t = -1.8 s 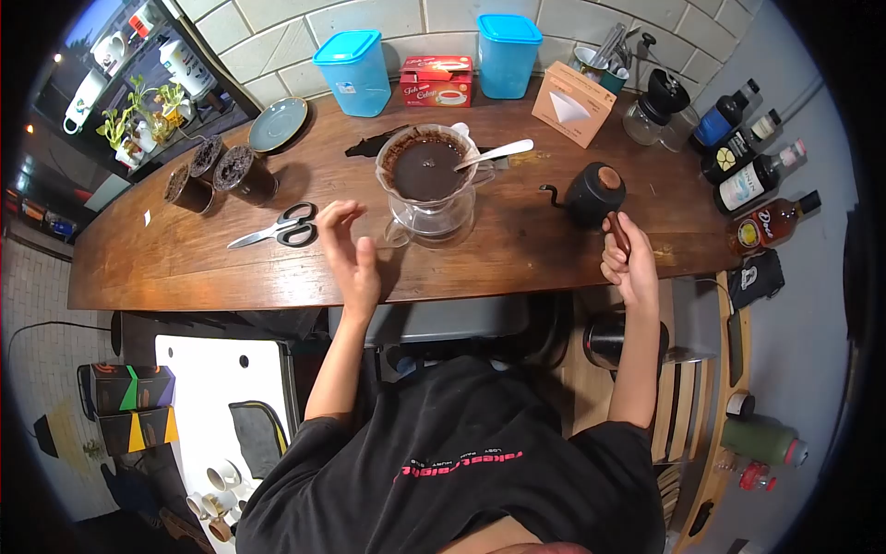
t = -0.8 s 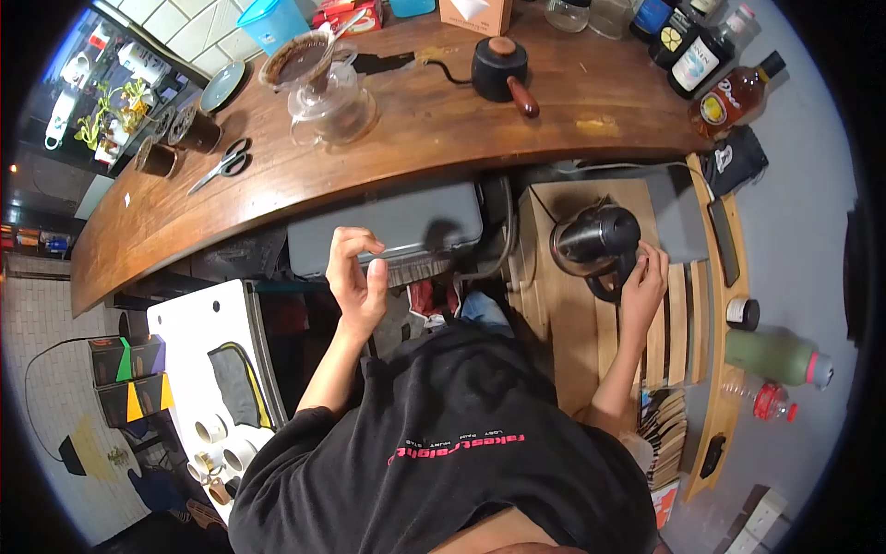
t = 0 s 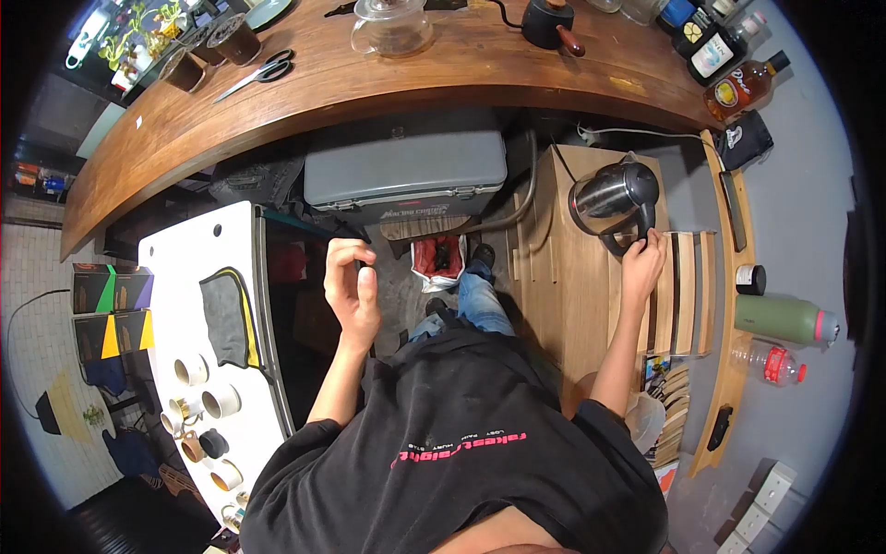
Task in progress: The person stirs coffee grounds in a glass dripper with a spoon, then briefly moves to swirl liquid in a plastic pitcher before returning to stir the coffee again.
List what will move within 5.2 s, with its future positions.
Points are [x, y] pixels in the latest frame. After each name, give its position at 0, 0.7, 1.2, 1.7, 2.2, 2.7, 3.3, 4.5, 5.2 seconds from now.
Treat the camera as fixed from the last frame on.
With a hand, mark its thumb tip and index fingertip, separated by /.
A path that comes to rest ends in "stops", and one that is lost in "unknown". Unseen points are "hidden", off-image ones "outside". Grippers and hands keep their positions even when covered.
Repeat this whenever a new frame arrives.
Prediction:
left hand: [372, 265]/[369, 256] [533, 117]/[537, 109] [341, 24]/[319, 7] [389, 29]/outside [391, 31]/outside [392, 37]/[373, 8] [392, 37]/[370, 9] [388, 21]/outside [388, 25]/[361, 1]
right hand: [645, 242]/[652, 231] [587, 118]/[577, 104] outside/[490, 9] outside outside outside outside outside outside

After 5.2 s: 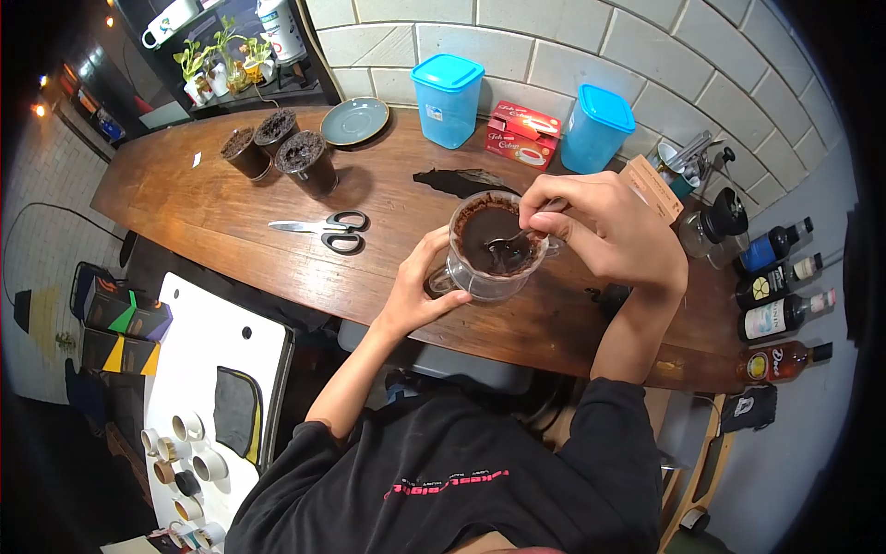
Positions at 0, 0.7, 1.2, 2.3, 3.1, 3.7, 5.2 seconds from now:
metal spoon: [523, 233] [534, 205] [517, 224] [501, 242] [521, 222] [511, 232] [548, 247]
right hand: [539, 219]/[536, 218] [547, 196]/[549, 194] [509, 232]/[513, 223] [518, 246]/[524, 236] [535, 220]/[541, 209] [526, 245]/[537, 230] [572, 234]/[569, 259]

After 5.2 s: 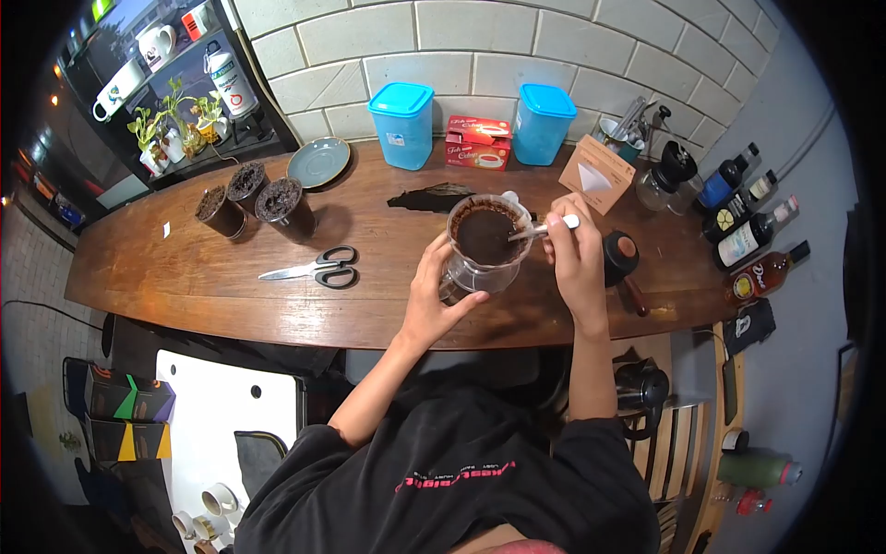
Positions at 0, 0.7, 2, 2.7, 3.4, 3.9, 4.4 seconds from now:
metal spoon: [534, 230] [520, 211] [524, 210] [532, 222] [537, 202] [519, 231] [521, 234]
right hand: [551, 214]/[554, 235] [557, 191]/[552, 209] [536, 206]/[547, 206] [550, 205]/[550, 226] [574, 193]/[574, 204] [522, 229]/[532, 228] [535, 221]/[541, 230]

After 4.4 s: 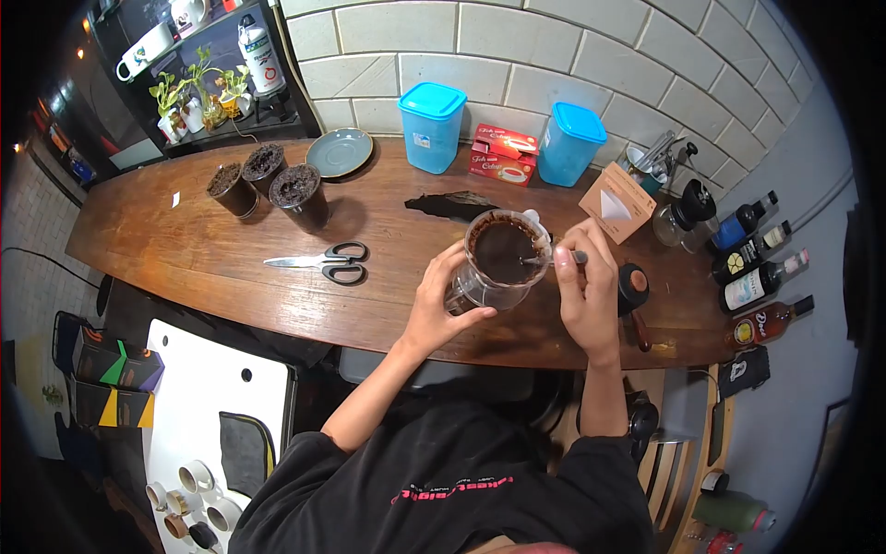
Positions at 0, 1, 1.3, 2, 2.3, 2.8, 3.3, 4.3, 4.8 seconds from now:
metal spoon: [543, 259] [553, 260] [556, 255] [545, 236] [542, 238] [534, 229] [531, 242] stops
right hand: [559, 248]/[563, 258] [569, 248]/[571, 276] [574, 241]/[575, 271] [567, 205]/[577, 233] [556, 228]/[568, 234] [534, 231]/[535, 221] [545, 244]/[545, 234] [544, 246]/[543, 234] [536, 243]/[537, 235]

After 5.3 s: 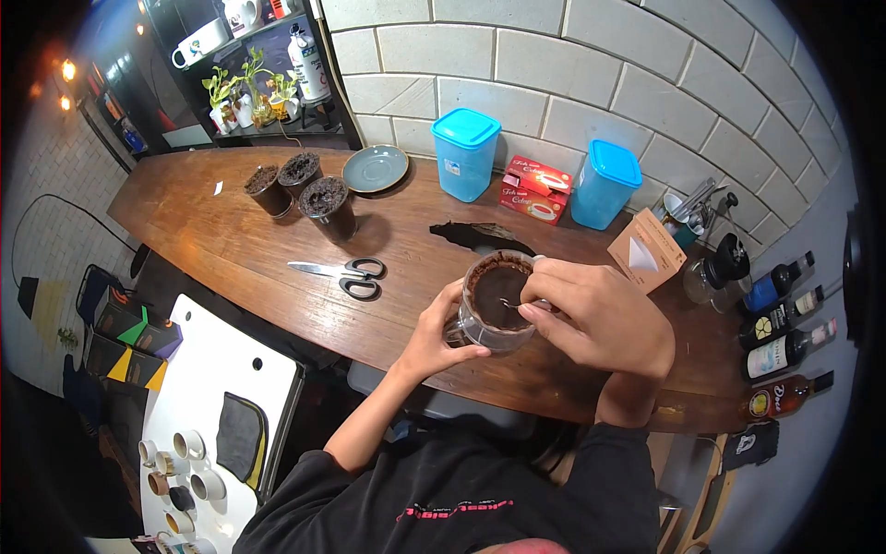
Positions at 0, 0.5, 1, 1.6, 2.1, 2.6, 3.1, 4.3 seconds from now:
metal spoon: [516, 306] [524, 277] [520, 292] [544, 280] [533, 303] [554, 301] [549, 295] [539, 288]
right hand: [532, 315]/[536, 304] [548, 280]/[554, 267] [530, 297]/[540, 290] [556, 292]/[574, 286] [539, 303]/[547, 306] [576, 289]/[568, 309] [588, 281]/[575, 300] [557, 302]/[574, 299]

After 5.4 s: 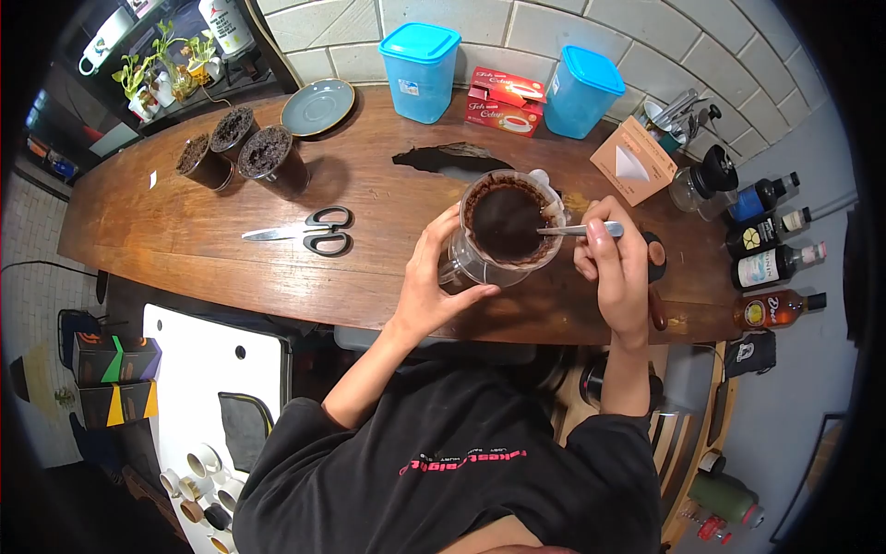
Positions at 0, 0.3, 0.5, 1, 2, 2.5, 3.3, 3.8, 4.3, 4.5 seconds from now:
metal spoon: [568, 230] [566, 225] [562, 225] [573, 233] [560, 225] [550, 239] [572, 223] [564, 226] [567, 230] [565, 247]
right hand: [588, 224]/[583, 240] [603, 213]/[595, 233] [607, 211]/[597, 230] [606, 246]/[613, 245] [577, 247]/[592, 245] [560, 249]/[573, 248] [598, 209]/[598, 245] [607, 216]/[602, 249] [609, 235]/[605, 255] [599, 258]/[604, 264]

